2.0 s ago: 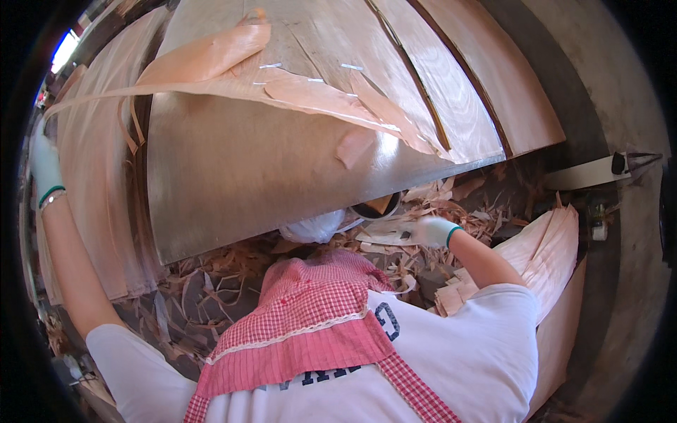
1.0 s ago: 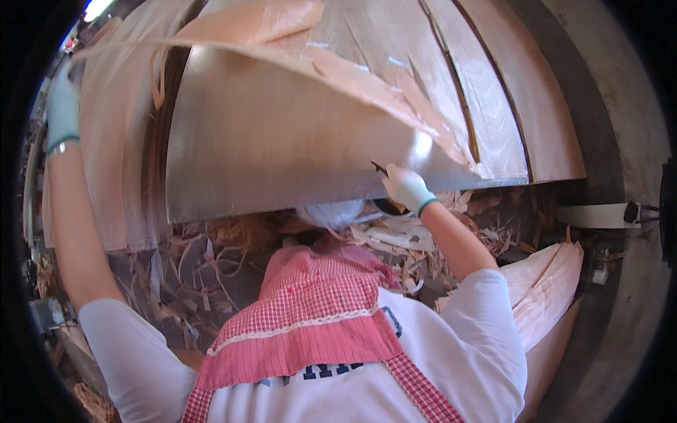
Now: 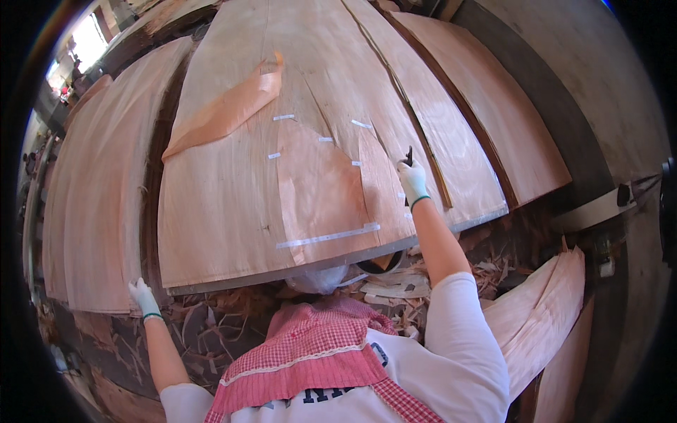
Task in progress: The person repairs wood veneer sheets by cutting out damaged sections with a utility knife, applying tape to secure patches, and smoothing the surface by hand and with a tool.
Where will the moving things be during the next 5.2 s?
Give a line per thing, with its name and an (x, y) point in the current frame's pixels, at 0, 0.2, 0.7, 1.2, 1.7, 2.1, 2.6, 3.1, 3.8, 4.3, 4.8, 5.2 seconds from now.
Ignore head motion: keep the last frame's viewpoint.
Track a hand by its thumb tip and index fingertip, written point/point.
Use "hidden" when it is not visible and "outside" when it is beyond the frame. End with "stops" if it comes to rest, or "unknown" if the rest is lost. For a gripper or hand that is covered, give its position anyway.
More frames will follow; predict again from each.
black utility knife: (409, 158) (393, 139) (394, 126) (367, 180) (258, 241) (232, 251) (206, 260) (186, 268) (185, 115) (213, 44) (225, 28) (243, 28)
orange veneer strip with split ends: (225, 114) (225, 114) (225, 114) (225, 114) (225, 114) (225, 114) (225, 114) (211, 133) (164, 68) (167, 39) (196, 14) (221, 5)
left hand: (139, 277)/(135, 276) (145, 296)/(141, 293) (175, 355)/(171, 350) (198, 346)/(196, 342) (200, 359)/(199, 356) (195, 394)/(196, 393) (123, 257)/(125, 254) (174, 147)/(172, 136) (152, 70)/(155, 69) (158, 36)/(159, 36) (207, 8)/(209, 7) (237, 3)/(241, 1)
right hand: (398, 160)/(399, 164) (385, 144)/(389, 145) (397, 133)/(401, 128) (367, 163)/(358, 168) (241, 218)/(246, 232) (239, 243)/(251, 242) (244, 250)/(256, 252) (184, 257)/(186, 257) (187, 108)/(192, 106) (206, 51)/(210, 50) (220, 31)/(224, 31) (240, 28)/(244, 28)

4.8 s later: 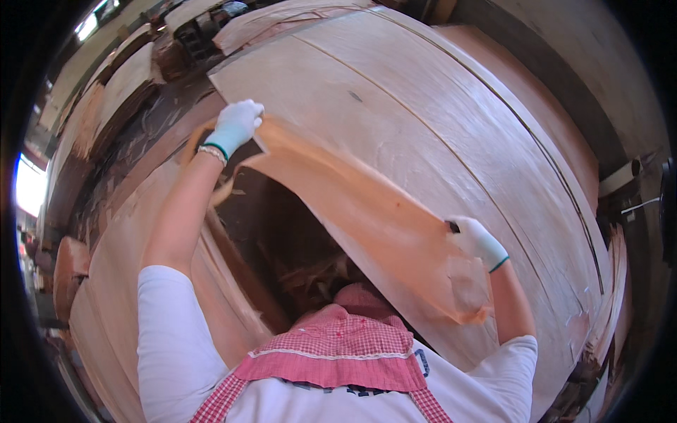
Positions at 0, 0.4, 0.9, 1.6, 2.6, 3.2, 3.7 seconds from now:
black utility knife: (453, 226) (426, 181) (437, 164) (448, 175) (420, 121) (347, 106) (422, 154)
orange veneer strip with split ends: (365, 217) (370, 132) (369, 92) (369, 92) (351, 64) (340, 69) (345, 63)
left hand: (258, 121)/(257, 117) (298, 81)/(303, 75) (432, 165)/(441, 166) (379, 180)/(401, 173) (347, 81)/(350, 75) (338, 96)/(342, 89) (347, 103)/(345, 90)
right hand: (448, 239)/(444, 229) (421, 184)/(420, 177) (463, 153)/(462, 154) (469, 169)/(470, 168) (418, 119)/(421, 117) (347, 109)/(353, 115) (422, 154)/(423, 154)

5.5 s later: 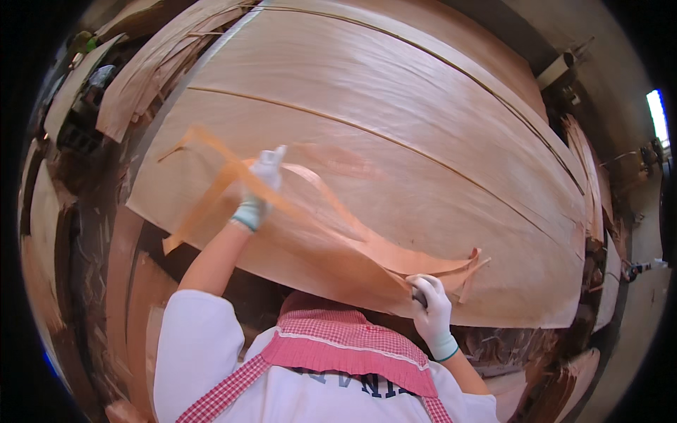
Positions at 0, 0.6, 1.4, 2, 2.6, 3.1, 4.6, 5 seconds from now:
black utility knife: (419, 297) (426, 342) (430, 382) (487, 348) (394, 259) (328, 212) (396, 183) (345, 192)
orange veneer strip with split ends: (344, 238) (202, 301) hidden hidden hidden hidden hidden hidden
short white tape strip: hidden hidden (424, 397) hidden hidden (304, 205) (284, 138) (284, 138)
left hand: (274, 171)/(277, 149) (229, 344)/(228, 342) (346, 344)/(349, 330) (412, 311)/(413, 298) (334, 197)/(354, 208) (299, 192)/(301, 192) (376, 165)/(380, 159) (347, 146)/(364, 155)
right hand: (415, 294)/(413, 278) (420, 372)/(411, 371) (426, 387)/(419, 385) (475, 348)/(472, 350) (383, 243)/(382, 245) (313, 212)/(314, 210) (387, 187)/(394, 196) (342, 198)/(341, 206)

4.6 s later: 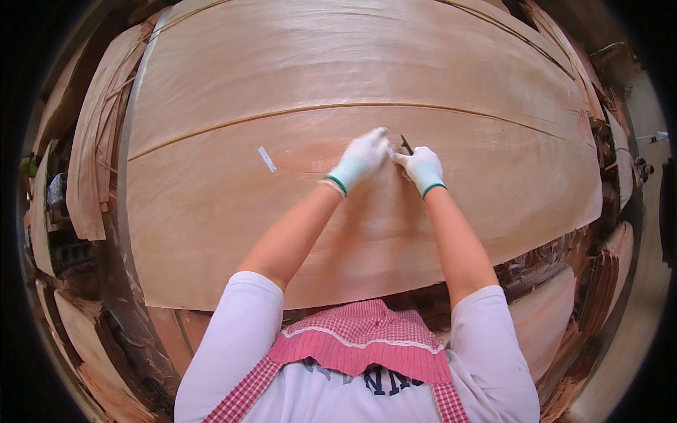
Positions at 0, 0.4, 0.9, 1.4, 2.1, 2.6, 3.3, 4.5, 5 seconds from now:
black utility knife: (407, 148) (366, 194) (353, 202) (358, 205) (436, 236) (500, 264) (555, 270) (597, 263) (611, 244)
left hand: (382, 142)/(383, 131) (341, 136)/(363, 135) (340, 138)/(364, 138) unknown
right hand: (400, 157)/(411, 163) (366, 203)/(367, 210) (355, 213)/(360, 220) (360, 218)/(365, 224) (438, 227)/(432, 232) (497, 269)/(497, 267) (554, 271)/(550, 270) (598, 260)/(596, 259) (612, 240)/(611, 240)

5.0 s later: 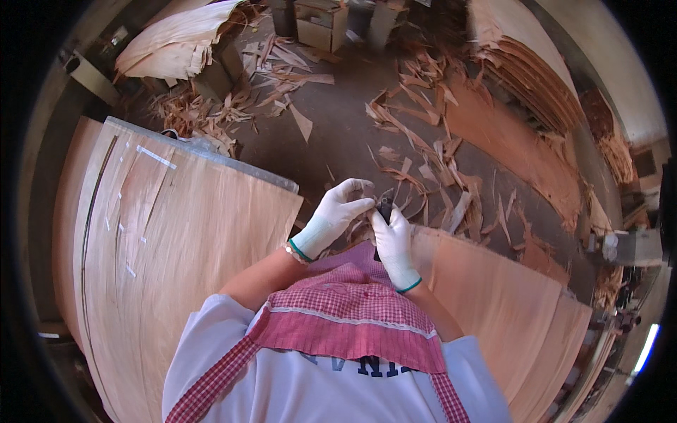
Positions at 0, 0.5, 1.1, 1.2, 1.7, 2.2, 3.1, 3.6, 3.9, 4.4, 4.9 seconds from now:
black utility knife: (383, 220) (380, 94) (360, 71) (325, 53) (249, 22) (213, 31) (150, 76) (133, 92) (130, 97) (121, 111) (109, 155)
left hand: (369, 195)/(371, 192) (365, 86)/(368, 91) (297, 66)/(300, 69) (280, 46)/(282, 49) (226, 24)/(226, 27) (196, 32)/(197, 34) (138, 91)/(141, 91) (122, 105)/(124, 106) (120, 112)/(122, 113) (127, 47)/(120, 59) (140, 7)/(138, 10)
right hand: (372, 210)/(371, 215) (378, 89)/(381, 102) (356, 70)/(362, 73) (328, 53)/(331, 57) (243, 20)/(243, 27) (205, 32)/(207, 36) (140, 85)/(140, 85) (127, 100)/(127, 103) (125, 107)/(123, 109) (116, 119)/(122, 119) (112, 156)/(112, 156)

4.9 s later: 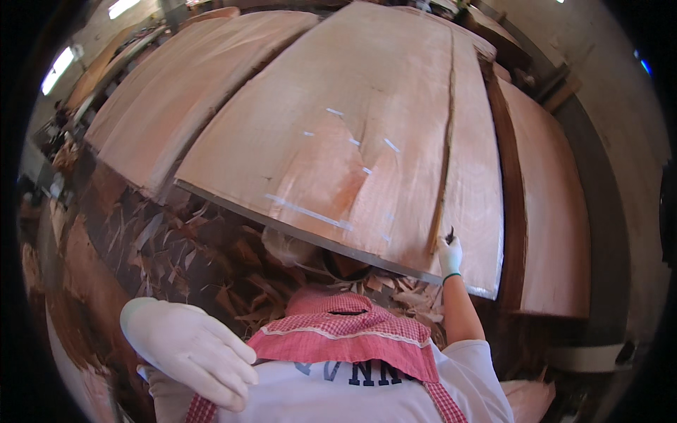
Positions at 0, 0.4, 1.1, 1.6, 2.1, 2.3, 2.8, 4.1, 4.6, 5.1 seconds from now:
large wood veneer sheet: (370, 106) (370, 106) (370, 106) (370, 106) (370, 106) (370, 106) (370, 106) (388, 111) (431, 123) (487, 139)
black utility knife: (450, 238) (436, 234) (379, 200) (400, 174) (404, 159) (391, 187) (291, 192) (346, 212) (439, 217) (572, 254)
long thin bamboo stick: (451, 122) (451, 118) (405, 95) (307, 124) (294, 109) (299, 115) (299, 115) (308, 90) (443, 136) (554, 209)
left hand: (215, 392)/(239, 402) outside (306, 148)/(315, 132) (288, 188)/(282, 194) (254, 214)/(247, 218) (193, 170)/(182, 174) (190, 158)/(188, 157) (256, 216)/(251, 223) (418, 288)/(419, 275) (430, 262)/(438, 259)
right hand: (440, 236)/(445, 240) (433, 236)/(442, 234) (369, 203)/(369, 205) (400, 169)/(391, 170) (421, 133)/(414, 149) (393, 160)/(389, 172) (276, 174)/(277, 180) (335, 206)/(344, 208) (431, 211)/(431, 218) (566, 248)/(561, 250)

